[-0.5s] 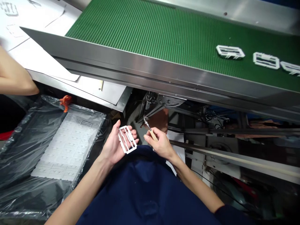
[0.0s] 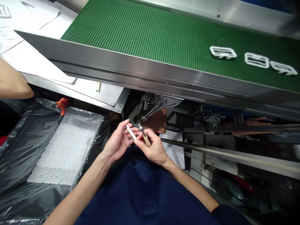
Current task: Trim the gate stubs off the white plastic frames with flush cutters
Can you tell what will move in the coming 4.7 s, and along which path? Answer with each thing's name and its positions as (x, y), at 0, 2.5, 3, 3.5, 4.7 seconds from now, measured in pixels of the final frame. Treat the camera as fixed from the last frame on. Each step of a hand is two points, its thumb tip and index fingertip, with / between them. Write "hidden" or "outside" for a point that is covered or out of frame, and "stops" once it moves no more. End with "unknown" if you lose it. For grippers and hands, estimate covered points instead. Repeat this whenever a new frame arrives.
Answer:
flush cutters with tan handles: (145, 136) hidden hidden hidden (247, 168)
white plastic frame: (132, 133) hidden hidden hidden (228, 147)
white plastic frame: (223, 52) (223, 52) (223, 52) (238, 57) (163, 124)

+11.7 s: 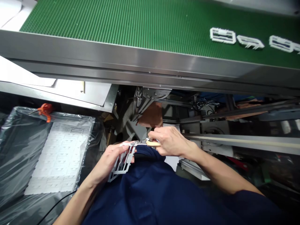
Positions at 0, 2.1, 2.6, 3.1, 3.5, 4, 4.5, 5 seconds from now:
flush cutters with tan handles: (149, 142) hidden (98, 88) stops
white plastic frame: (125, 158) (74, 164) (79, 157) (97, 157) (100, 160) (103, 160) (98, 159) (97, 157)
white plastic frame: (113, 171) (72, 169) (77, 162) (94, 162) (96, 165) (100, 166) (97, 169) (99, 166)
cream-handled utility knife: (83, 87) hidden (85, 142) (108, 156) (111, 159) (114, 155) (123, 139) (128, 135)
left hand: (129, 144)/(135, 150) (79, 157)/(82, 152) (90, 153)/(88, 143) (109, 157)/(105, 144) (111, 157)/(107, 148) (112, 154)/(109, 151) (85, 148)/(106, 140) (76, 143)/(102, 137)

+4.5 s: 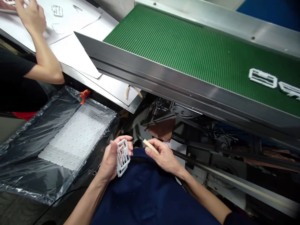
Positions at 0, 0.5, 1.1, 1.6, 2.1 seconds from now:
white plastic frame: (123, 155) (120, 153) (119, 146) stops
white plastic frame: (121, 164) (121, 162) (119, 155) (119, 151) (120, 152)
left hand: (118, 142)/(132, 140) (108, 133)/(129, 136) (109, 127)/(125, 130) (110, 127)/(123, 128) (115, 128)/(123, 128)
right hand: (146, 149)/(145, 149) (150, 140)/(145, 139) (148, 140)/(144, 139) (146, 142)/(142, 141) (145, 142)/(141, 141)

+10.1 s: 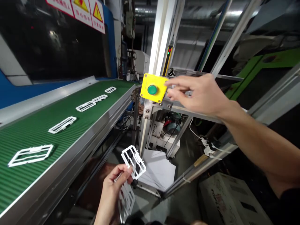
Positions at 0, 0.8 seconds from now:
left hand: (131, 166)/(129, 171) (125, 165)/(124, 169)

